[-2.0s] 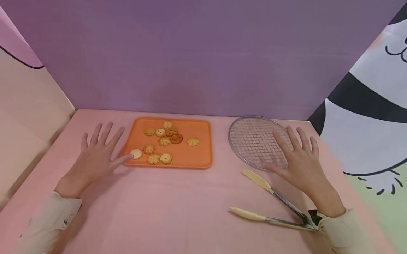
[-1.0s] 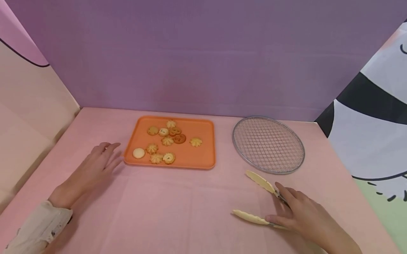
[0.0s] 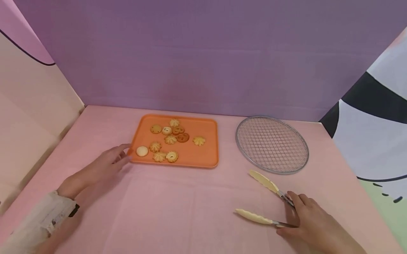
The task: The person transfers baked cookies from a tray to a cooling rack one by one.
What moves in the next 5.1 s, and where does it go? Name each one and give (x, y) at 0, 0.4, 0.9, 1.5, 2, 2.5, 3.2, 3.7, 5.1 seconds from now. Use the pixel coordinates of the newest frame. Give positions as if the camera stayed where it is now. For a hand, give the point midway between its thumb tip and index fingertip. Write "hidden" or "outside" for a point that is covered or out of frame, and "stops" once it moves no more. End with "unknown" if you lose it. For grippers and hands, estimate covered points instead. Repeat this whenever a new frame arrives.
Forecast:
metal tongs with cream tips: (279, 210) (279, 209) (272, 200) (260, 180) (240, 173) (241, 166) (231, 151) (225, 147) (221, 145)
right hand: (286, 210) (293, 217) (286, 207) (275, 182) (257, 173) (257, 167) (247, 154) (241, 153) (236, 149)

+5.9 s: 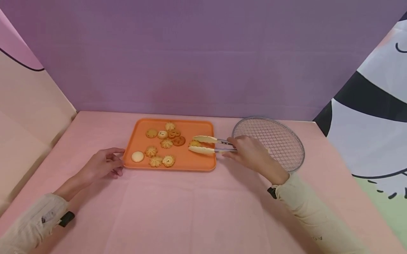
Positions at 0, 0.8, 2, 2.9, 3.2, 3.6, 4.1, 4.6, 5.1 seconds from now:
metal tongs with cream tips: (218, 146) (228, 147) (246, 140) (264, 135) (269, 134) stops
golden flower-shaped cookie: (195, 144) (203, 144) (221, 133) (240, 126) (246, 124) (246, 124) (246, 125) stops
right hand: (233, 150) (242, 151) (259, 147) (275, 139) (280, 138) stops

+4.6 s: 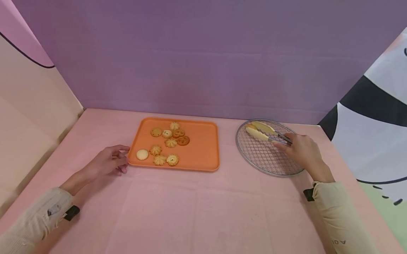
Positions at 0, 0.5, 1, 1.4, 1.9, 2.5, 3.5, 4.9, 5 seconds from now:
metal tongs with cream tips: (273, 136) (274, 136) (266, 135) (245, 140) (225, 146) (213, 147) (204, 145) stops
right hand: (285, 140) (285, 140) (276, 143) (256, 144) (238, 150) (227, 150) (218, 150) (219, 152) (220, 152)

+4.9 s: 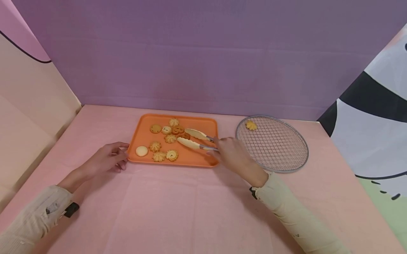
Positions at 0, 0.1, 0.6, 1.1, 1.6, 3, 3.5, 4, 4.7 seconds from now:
metal tongs with cream tips: (205, 143) (206, 143) (207, 142) (206, 144) (208, 143) (229, 144) (239, 148) (253, 142) (269, 134)
brown pretzel-shaped cookie: (184, 137) (186, 136) (188, 137) (187, 138) (188, 138) (206, 137) (216, 140) (230, 132) (250, 123)
right hand: (219, 149) (220, 148) (222, 148) (222, 149) (222, 148) (243, 150) (252, 152) (263, 147) (281, 141)

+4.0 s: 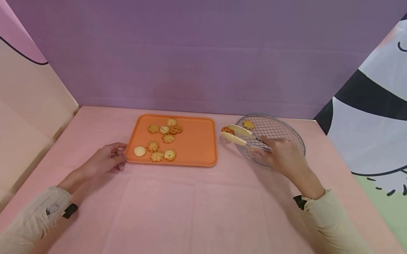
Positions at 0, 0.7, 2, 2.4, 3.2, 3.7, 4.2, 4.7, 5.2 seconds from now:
metal tongs with cream tips: (251, 140) (266, 133) (282, 133) (283, 133) (280, 131) (266, 134) (243, 143) (223, 152) (213, 150)
brown pretzel-shaped cookie: (228, 131) (247, 122) (263, 123) (264, 123) (263, 125) stops
right hand: (260, 146) (278, 139) (291, 140) (292, 140) (289, 137) (277, 138) (255, 149) (237, 157) (227, 153)

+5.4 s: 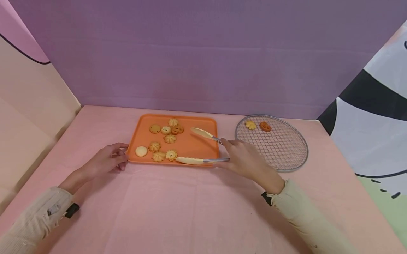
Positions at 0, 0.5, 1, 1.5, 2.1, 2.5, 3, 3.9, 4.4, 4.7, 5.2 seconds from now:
metal tongs with cream tips: (211, 150) (201, 150) (194, 150) (205, 147) (193, 152) (195, 152) (197, 151) (196, 151) (203, 150) (209, 151) (219, 150)
pale ring-shaped swirl cookie: (171, 155) (167, 152) (167, 151) (173, 145) (173, 145) (173, 145) (173, 145) (174, 145) (180, 144) (184, 144) (194, 143)
right hand: (224, 153) (216, 156) (208, 157) (218, 154) (209, 157) (210, 156) (211, 154) (212, 154) (218, 154) (223, 154) (232, 154)

